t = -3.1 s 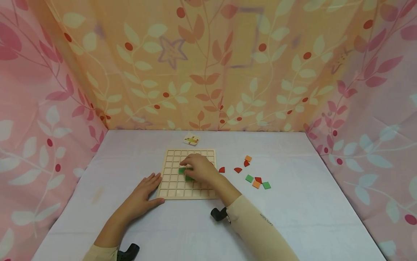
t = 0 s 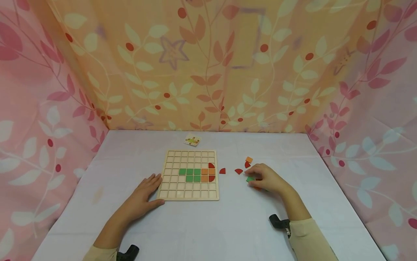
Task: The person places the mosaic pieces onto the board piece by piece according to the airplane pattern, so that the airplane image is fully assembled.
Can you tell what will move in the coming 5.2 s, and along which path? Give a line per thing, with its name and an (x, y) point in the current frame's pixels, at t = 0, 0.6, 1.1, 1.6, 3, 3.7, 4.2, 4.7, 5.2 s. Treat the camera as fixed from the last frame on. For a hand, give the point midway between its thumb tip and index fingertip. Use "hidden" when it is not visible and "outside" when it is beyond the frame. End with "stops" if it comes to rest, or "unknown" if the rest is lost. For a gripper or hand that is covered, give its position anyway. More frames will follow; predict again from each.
green square tile: (250, 179) (250, 179) (250, 179) (250, 178) (235, 168) (208, 169) (193, 172) (183, 175) (181, 177)
right hand: (247, 180) (247, 180) (248, 179) (248, 180) (233, 170) (205, 170) (190, 174) (180, 177) (177, 179)

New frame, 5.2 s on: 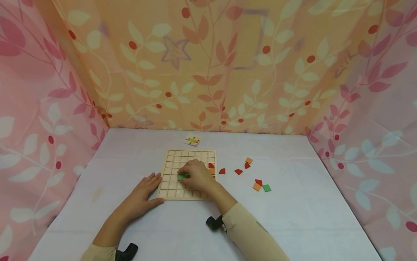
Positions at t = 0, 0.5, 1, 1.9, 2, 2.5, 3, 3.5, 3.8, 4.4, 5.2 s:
right hand: (177, 178) (178, 179) (178, 179) (178, 179) (179, 178) (196, 170) (226, 168) (256, 173) (265, 177) (266, 184) (265, 189)

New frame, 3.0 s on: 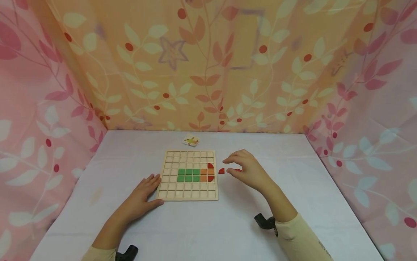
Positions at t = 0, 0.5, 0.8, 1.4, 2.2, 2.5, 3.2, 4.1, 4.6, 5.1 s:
green square tile: (266, 187) (266, 187) (266, 187) (266, 187) (266, 187) (267, 187) (267, 187) (259, 174) (242, 166) (219, 164)
right hand: (224, 168) (255, 172) (264, 177) (265, 183) (264, 188) (264, 188) (264, 189) (257, 174) (239, 167) (214, 166)

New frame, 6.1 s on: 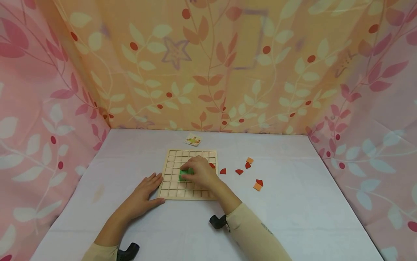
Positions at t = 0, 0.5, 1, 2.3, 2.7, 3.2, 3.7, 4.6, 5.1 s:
green square tile: (184, 173) (177, 174) (175, 175) stops
right hand: (179, 174) (171, 176) (169, 177) (171, 176) (179, 173) (199, 167) (216, 164) (223, 169) (223, 172)

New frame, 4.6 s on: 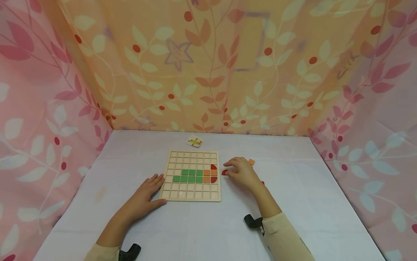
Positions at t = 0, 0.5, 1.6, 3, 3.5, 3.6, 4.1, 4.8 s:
red quarter-circle tile: (225, 173) (225, 172) (225, 173) (198, 168) (184, 172) (181, 173) (172, 177) (170, 178)
right hand: (225, 170) (225, 173) (224, 173) (198, 167) (182, 172) (179, 173) (171, 177) (167, 180)

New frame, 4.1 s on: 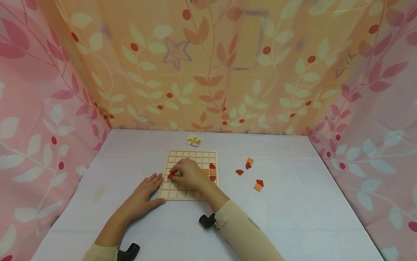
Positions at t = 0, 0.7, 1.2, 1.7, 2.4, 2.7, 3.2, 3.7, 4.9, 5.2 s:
right hand: (170, 176) (166, 179) (165, 179) (165, 180) (169, 178) (179, 175) (205, 169) (229, 164) (240, 171) (240, 173)

